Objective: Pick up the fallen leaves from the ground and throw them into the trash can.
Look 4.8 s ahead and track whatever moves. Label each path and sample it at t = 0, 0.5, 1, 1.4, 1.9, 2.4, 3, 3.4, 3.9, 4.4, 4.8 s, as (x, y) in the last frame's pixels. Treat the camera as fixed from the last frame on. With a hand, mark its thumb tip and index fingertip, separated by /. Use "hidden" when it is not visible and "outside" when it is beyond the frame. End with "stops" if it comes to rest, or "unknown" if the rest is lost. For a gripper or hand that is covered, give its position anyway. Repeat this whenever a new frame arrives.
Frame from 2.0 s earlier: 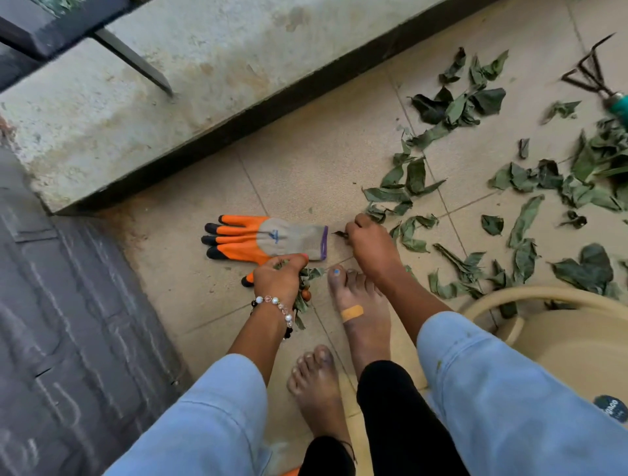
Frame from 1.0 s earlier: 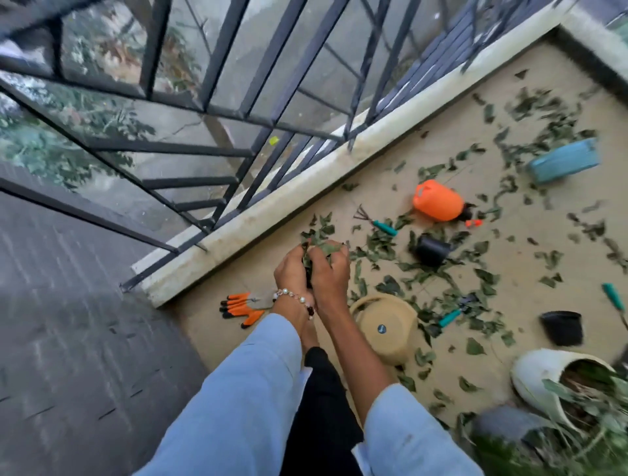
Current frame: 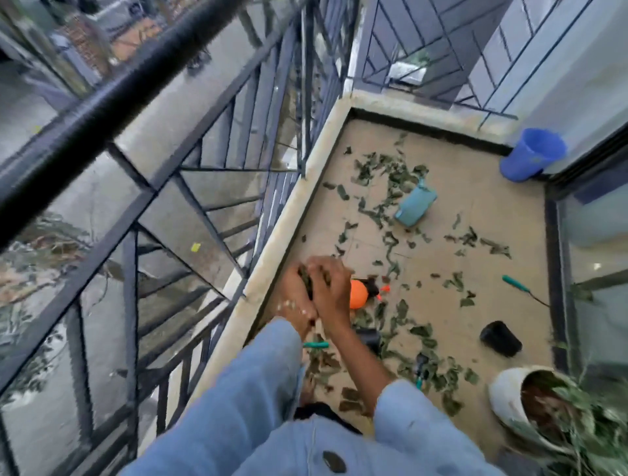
bunch of green leaves: (308, 279) (364, 180) (469, 123) (557, 129) (624, 92) (607, 82) (552, 134) (552, 134) hidden hidden hidden
left hand: (301, 268)/(313, 271) (363, 164)/(373, 165) (475, 108)/(484, 120) (568, 112)/(574, 123) (627, 78)/outside (607, 71)/(616, 77) (537, 123)/(545, 125) (563, 116)/(559, 122) (588, 71)/(583, 76) (551, 73)/(542, 76) (558, 153)/(544, 157)
right hand: (311, 265)/(305, 268) (381, 149)/(364, 160) (485, 106)/(477, 108) (570, 121)/(562, 121) outside/(627, 83) (611, 73)/(607, 74) (560, 136)/(554, 143) (575, 124)/(574, 122) (606, 67)/(600, 72) (552, 68)/(543, 72) (539, 128)/(526, 132)

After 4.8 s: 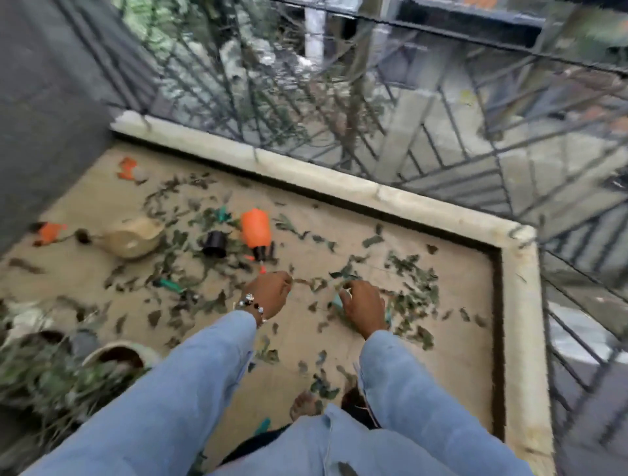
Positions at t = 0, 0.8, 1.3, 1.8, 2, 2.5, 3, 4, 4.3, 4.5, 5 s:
left hand: (285, 284)/(289, 279) (117, 241)/(121, 241) outside outside outside outside (6, 82)/(19, 88) (114, 169)/(118, 172) (132, 189)/(133, 192) (140, 193)/(137, 197) (143, 186)/(135, 192)
right hand: (341, 288)/(346, 287) (170, 202)/(176, 205) (31, 205)/(43, 205) outside outside outside/(8, 112) (51, 107)/(57, 113) (121, 194)/(127, 197) (135, 210)/(139, 210) (135, 200)/(136, 198) (138, 215)/(146, 215)

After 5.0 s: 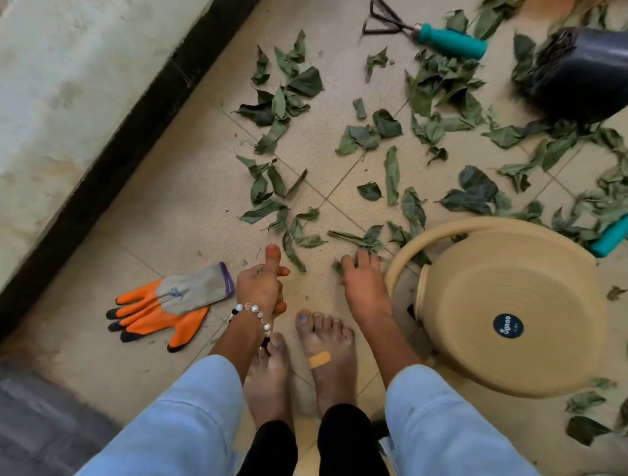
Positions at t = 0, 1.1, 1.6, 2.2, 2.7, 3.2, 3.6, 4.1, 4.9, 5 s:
bunch of wilted green leaves: (285, 216) (289, 281) (234, 290) (241, 263) (235, 267) (229, 270) (224, 273) (227, 243) hidden hidden
left hand: (268, 244)/(288, 272) (267, 255)/(281, 275) (178, 236)/(189, 260) (189, 222)/(229, 233) (199, 283)/(212, 278) (150, 220)/(182, 244) (161, 225)/(192, 251) (81, 185)/(169, 205) unknown
right hand: (348, 277)/(344, 258) (281, 324)/(273, 321) (288, 262)/(282, 228) (209, 261)/(187, 260) (210, 219)/(206, 186) (243, 206)/(236, 204) (280, 187)/(283, 174) (131, 237)/(98, 227) unknown

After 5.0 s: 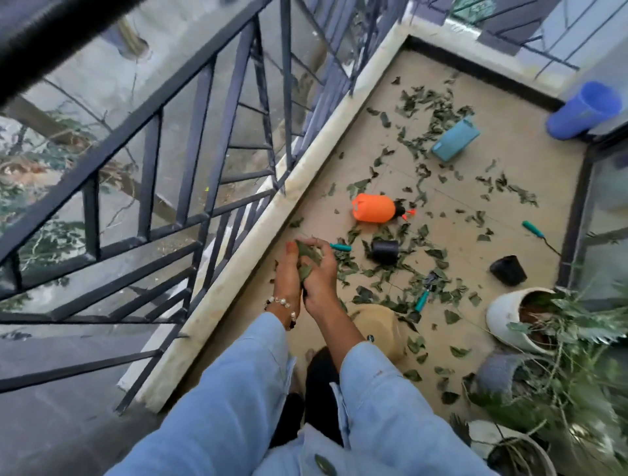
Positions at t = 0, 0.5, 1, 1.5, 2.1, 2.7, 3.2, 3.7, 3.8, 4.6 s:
bunch of wilted green leaves: (305, 261) (286, 252) (273, 247) (270, 269) (268, 274) (269, 272) (269, 273) (270, 273) (270, 274) (304, 251)
clump of dark green leaves: (289, 271) (289, 271) (289, 271) (289, 271) (287, 270) (293, 269) (281, 272) (300, 263) (301, 274) (322, 258)
left hand: (293, 240)/(313, 248) (330, 220)/(329, 211) (272, 228)/(270, 249) (272, 257)/(268, 269) (271, 265)/(268, 273) (271, 262)/(270, 271) (271, 263)/(271, 272) (271, 263)/(271, 272) (272, 263)/(271, 274) (301, 238)/(307, 243)
right hand: (293, 255)/(296, 247) (322, 190)/(319, 197) (326, 247)/(326, 257) (285, 280)/(282, 273) (290, 273)/(295, 263) (290, 264)/(293, 261) (285, 268)/(283, 262) (300, 262)/(300, 257) (300, 271)/(300, 265) (320, 244)/(323, 234)

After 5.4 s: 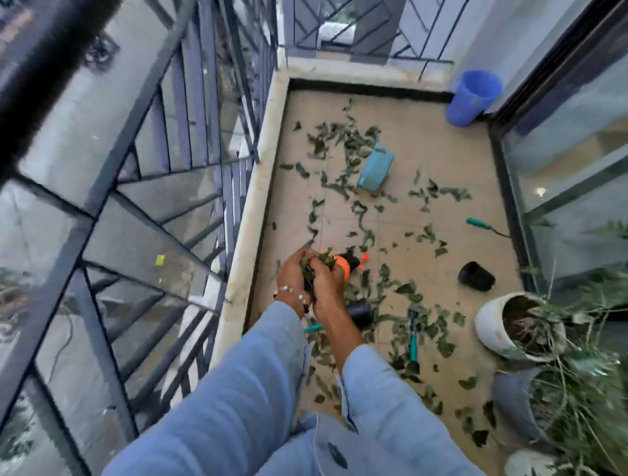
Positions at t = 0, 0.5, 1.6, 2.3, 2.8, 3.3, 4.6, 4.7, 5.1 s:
bunch of wilted green leaves: (310, 269) (338, 144) (489, 38) (562, 18) outside (541, 16) (498, 65) stops
clump of dark green leaves: (318, 265) (345, 142) (492, 36) (565, 17) outside (543, 16) (498, 65) stops
left hand: (312, 250)/(317, 258) (329, 111)/(347, 131) (490, 20)/(498, 37) outside/(579, 11) outside outside/(544, 4) (551, 15)/(546, 20) (558, 16)/(550, 23) (583, 41)/(581, 51)
right hand: (310, 261)/(309, 257) (339, 139)/(341, 120) (504, 18)/(498, 13) (573, 3)/outside outside (541, 9)/(540, 11) (572, 25)/(571, 23) (574, 33)/(572, 36) (574, 60)/(572, 71)

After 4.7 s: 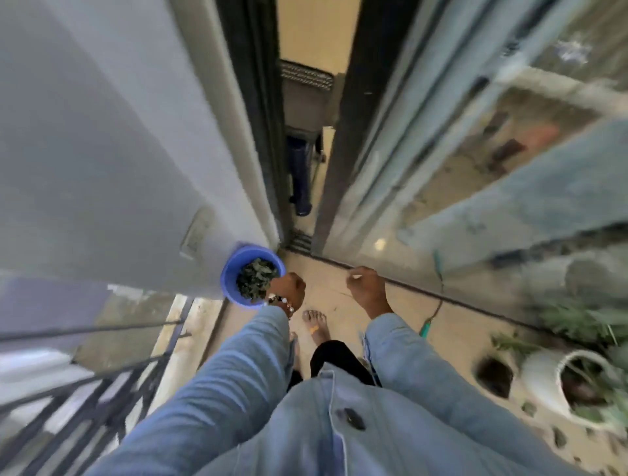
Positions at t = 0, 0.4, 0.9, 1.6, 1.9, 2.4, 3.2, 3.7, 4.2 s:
left hand: (304, 285)/(302, 289) (402, 320)/(401, 311) (536, 436)/(534, 428) outside outside outside outside outside outside
right hand: (351, 285)/(349, 282) (446, 369)/(449, 363) outside outside outside outside outside outside outside

